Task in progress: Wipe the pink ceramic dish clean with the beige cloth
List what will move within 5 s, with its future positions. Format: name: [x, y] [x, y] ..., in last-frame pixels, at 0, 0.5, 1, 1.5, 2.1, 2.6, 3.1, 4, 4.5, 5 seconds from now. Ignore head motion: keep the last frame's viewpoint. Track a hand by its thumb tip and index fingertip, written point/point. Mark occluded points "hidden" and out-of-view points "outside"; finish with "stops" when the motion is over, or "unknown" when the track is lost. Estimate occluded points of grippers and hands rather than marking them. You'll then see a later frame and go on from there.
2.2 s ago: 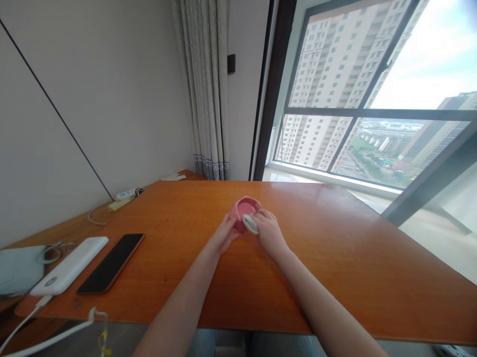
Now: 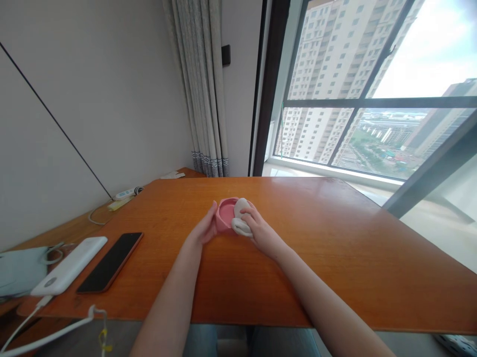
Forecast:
pink ceramic dish: [230, 215] [227, 212] [236, 210] [247, 219] [239, 220] [225, 211] [224, 210] [243, 219] [228, 209] [225, 208]
beige cloth: [241, 217] [238, 211] [246, 210] [259, 208] [247, 209] [238, 210] [236, 212] [251, 206] [241, 208] [241, 209]
left hand: [218, 202]/[233, 203] [224, 206]/[226, 200] [228, 205]/[233, 199] [238, 217]/[245, 205] [233, 212]/[237, 208] [222, 207]/[226, 202] [219, 207]/[225, 204] [235, 212]/[242, 209] [227, 207]/[230, 202] [224, 205]/[225, 201]
right hand: [246, 230]/[236, 222] [246, 227]/[236, 207] [249, 224]/[242, 209] [264, 216]/[256, 208] [255, 219]/[245, 209] [244, 228]/[236, 207] [241, 231]/[233, 208] [258, 213]/[254, 199] [245, 225]/[239, 205] [245, 224]/[239, 206]

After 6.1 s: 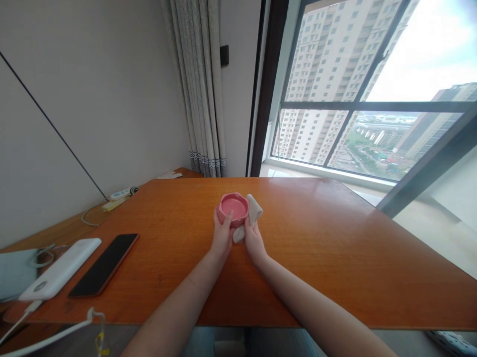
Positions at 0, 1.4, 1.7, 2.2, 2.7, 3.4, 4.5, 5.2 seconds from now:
pink ceramic dish: [233, 210] [231, 213] [237, 212] [254, 228] [235, 217] [247, 219] [225, 209] [237, 214]
beige cloth: [251, 213] [248, 208] [253, 207] [251, 206] [246, 204] [252, 200] [243, 210] [249, 225]
left hand: [232, 211]/[223, 203] [224, 207]/[226, 204] [230, 209]/[231, 207] [240, 215]/[250, 217] [224, 208]/[231, 206] [237, 211]/[243, 209] [218, 207]/[218, 205] [230, 209]/[232, 208]
right hand: [248, 215]/[247, 206] [246, 216]/[242, 210] [247, 215]/[250, 201] [260, 213]/[255, 213] [248, 214]/[244, 204] [257, 211]/[252, 203] [242, 219]/[238, 212] [253, 210]/[245, 208]

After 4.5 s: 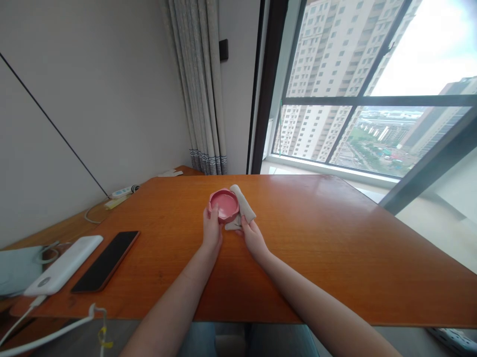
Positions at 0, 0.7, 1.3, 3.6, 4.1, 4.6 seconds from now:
pink ceramic dish: [224, 206] [237, 211] [248, 234] [238, 220] [229, 214] [225, 209]
beige cloth: [242, 207] [248, 222] [256, 229] [252, 233] [241, 231] [241, 236]
left hand: [217, 204]/[217, 202] [229, 206]/[232, 205] [243, 220]/[244, 218] [229, 208]/[236, 207] [216, 207]/[221, 204] [214, 205]/[218, 203]
right hand: [241, 216]/[237, 208] [253, 207]/[244, 205] [251, 213]/[245, 218] [250, 208]/[240, 213] [245, 214]/[236, 217] [244, 230]/[239, 224]

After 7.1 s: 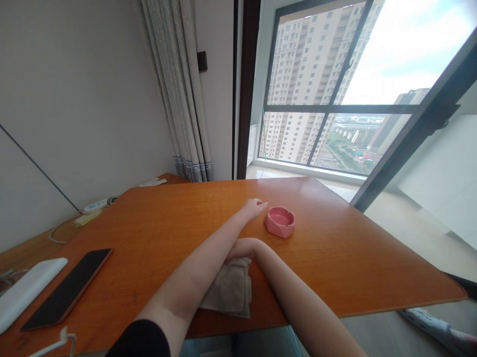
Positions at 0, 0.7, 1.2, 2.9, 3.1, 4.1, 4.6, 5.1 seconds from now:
beige cloth: [230, 286] [244, 253] [290, 264] [220, 258] [230, 272] [216, 270] [217, 268] [222, 267]
left hand: [268, 204]/[266, 208] [220, 231]/[224, 231] [224, 238]/[228, 236] [233, 277]/[234, 276] unknown
right hand: [220, 263]/[211, 256] [252, 236]/[247, 231] [293, 245]/[298, 229] [245, 262]/[245, 257] [259, 247]/[254, 249] [262, 288]/[257, 292] [235, 289]/[231, 275] [216, 299]/[216, 269]

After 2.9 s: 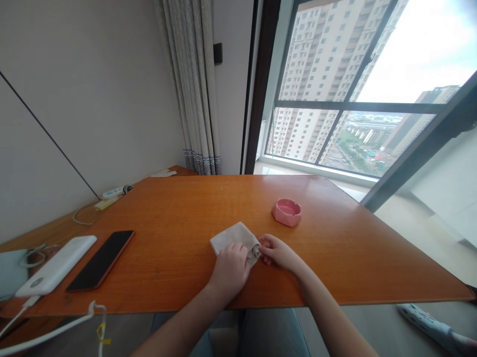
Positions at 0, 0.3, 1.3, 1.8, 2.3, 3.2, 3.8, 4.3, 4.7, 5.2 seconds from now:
beige cloth: [236, 243] [245, 256] [233, 253] [233, 251] [240, 250] [257, 254] [260, 256] [283, 253] [311, 249] [318, 252]
right hand: [258, 249]/[257, 245] [270, 237]/[265, 238] [274, 272]/[269, 276] [250, 271]/[245, 259] [232, 277]/[231, 253] [279, 244]/[273, 244] [278, 255]/[271, 245] [291, 263]/[280, 244] [321, 256]/[310, 241] [225, 246]/[217, 229]

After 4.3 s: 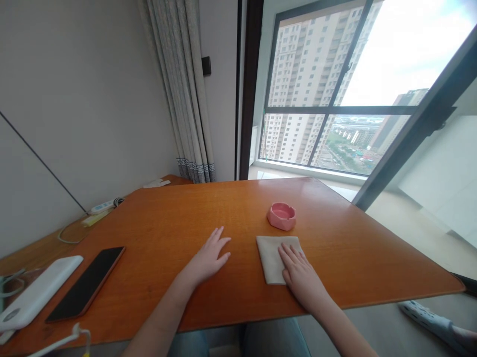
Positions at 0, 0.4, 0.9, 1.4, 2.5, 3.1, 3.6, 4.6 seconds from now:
pink ceramic dish: [282, 216] [282, 216] [282, 216] [282, 216] hidden [223, 219] [158, 234] [154, 233]
beige cloth: [280, 259] [308, 253] [315, 256] stops
left hand: [228, 253]/[230, 239] [214, 248]/[214, 235] [214, 246]/[215, 235] [221, 259]/[228, 257] [224, 256]/[225, 258] [222, 257]/[226, 257] [225, 262]/[227, 260] [222, 257]/[227, 257]
right hand: [289, 268]/[278, 249] [319, 259]/[307, 244] [221, 257]/[212, 238] [220, 251]/[210, 245] unknown

